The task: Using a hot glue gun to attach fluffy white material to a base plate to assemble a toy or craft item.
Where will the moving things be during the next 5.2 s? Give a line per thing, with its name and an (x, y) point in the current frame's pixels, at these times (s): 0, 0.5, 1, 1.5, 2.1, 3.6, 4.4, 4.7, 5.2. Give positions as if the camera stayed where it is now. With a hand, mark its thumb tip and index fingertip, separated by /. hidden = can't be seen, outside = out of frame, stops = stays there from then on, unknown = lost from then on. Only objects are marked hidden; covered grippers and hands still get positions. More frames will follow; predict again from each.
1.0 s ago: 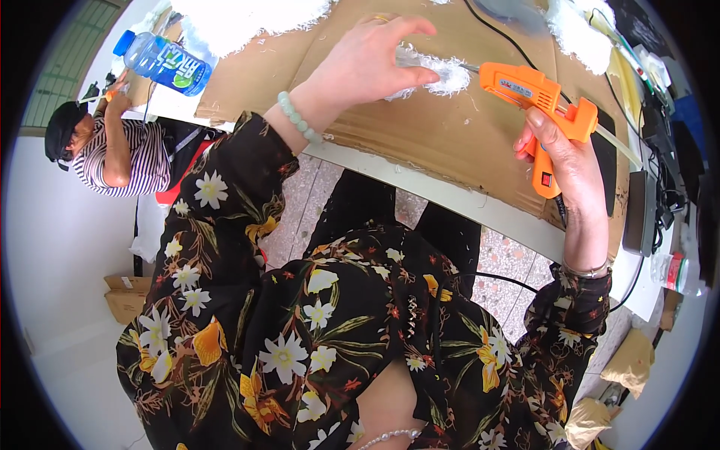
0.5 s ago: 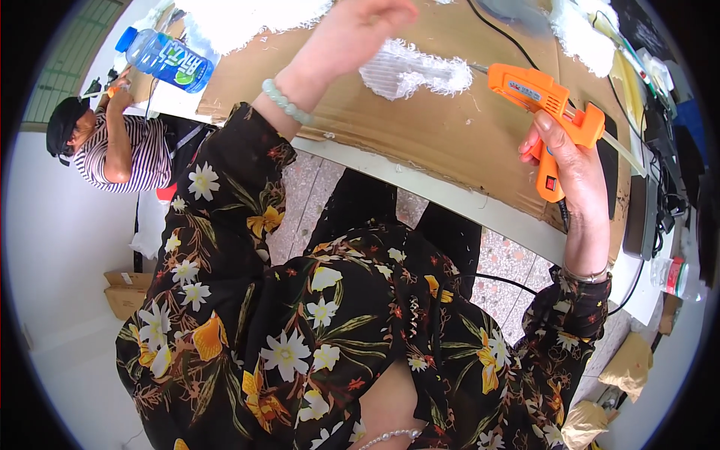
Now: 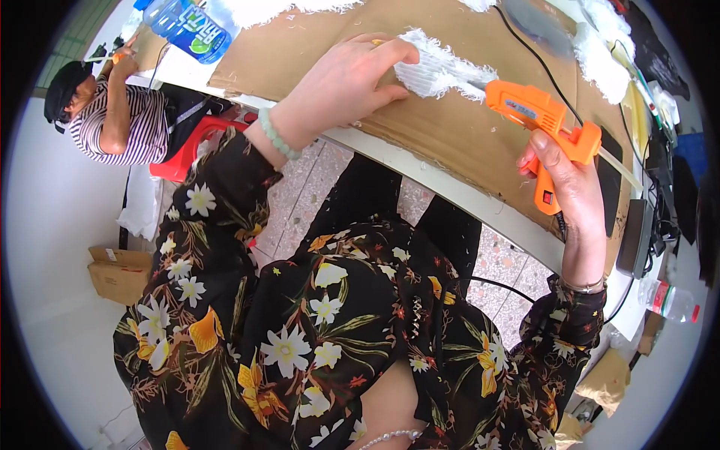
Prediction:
orange hot glue gun: (542, 119) (501, 113) (514, 117) (498, 114) (491, 105) (502, 92) (512, 89) (504, 91) (574, 96)
left hand: (401, 84)/(413, 58) (402, 84)/(431, 72) (397, 83)/(430, 73) (400, 65)/(432, 56) (391, 59)/(427, 44) (434, 45)/(457, 28) (436, 47)/(461, 31) (436, 46)/(459, 28) (428, 52)/(453, 40)
right hand: (540, 130)/(530, 143) (488, 134)/(498, 125) (501, 138)/(510, 126) (487, 136)/(496, 130) (479, 125)/(493, 123) (487, 112)/(502, 116) (495, 108)/(510, 120) (486, 112)/(502, 121) (581, 104)/(566, 131)

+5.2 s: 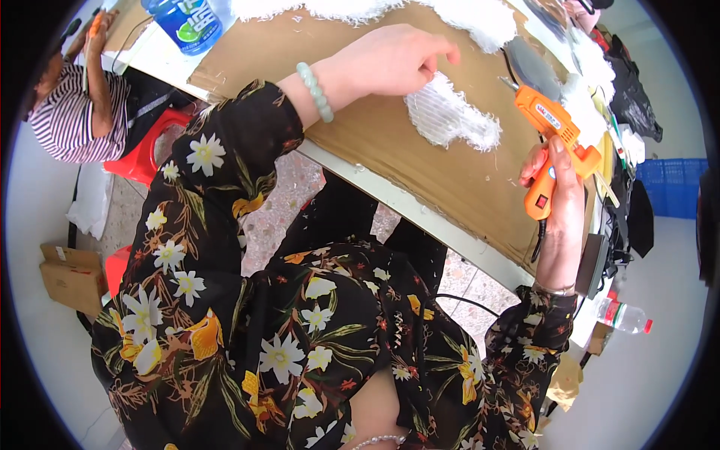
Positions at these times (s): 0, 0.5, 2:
left hand: (427, 71)/(451, 64) (391, 52)/(410, 42) (379, 77)/(411, 42)
right hand: (560, 134)/(542, 156) (565, 138)/(542, 151) (548, 122)/(522, 129)

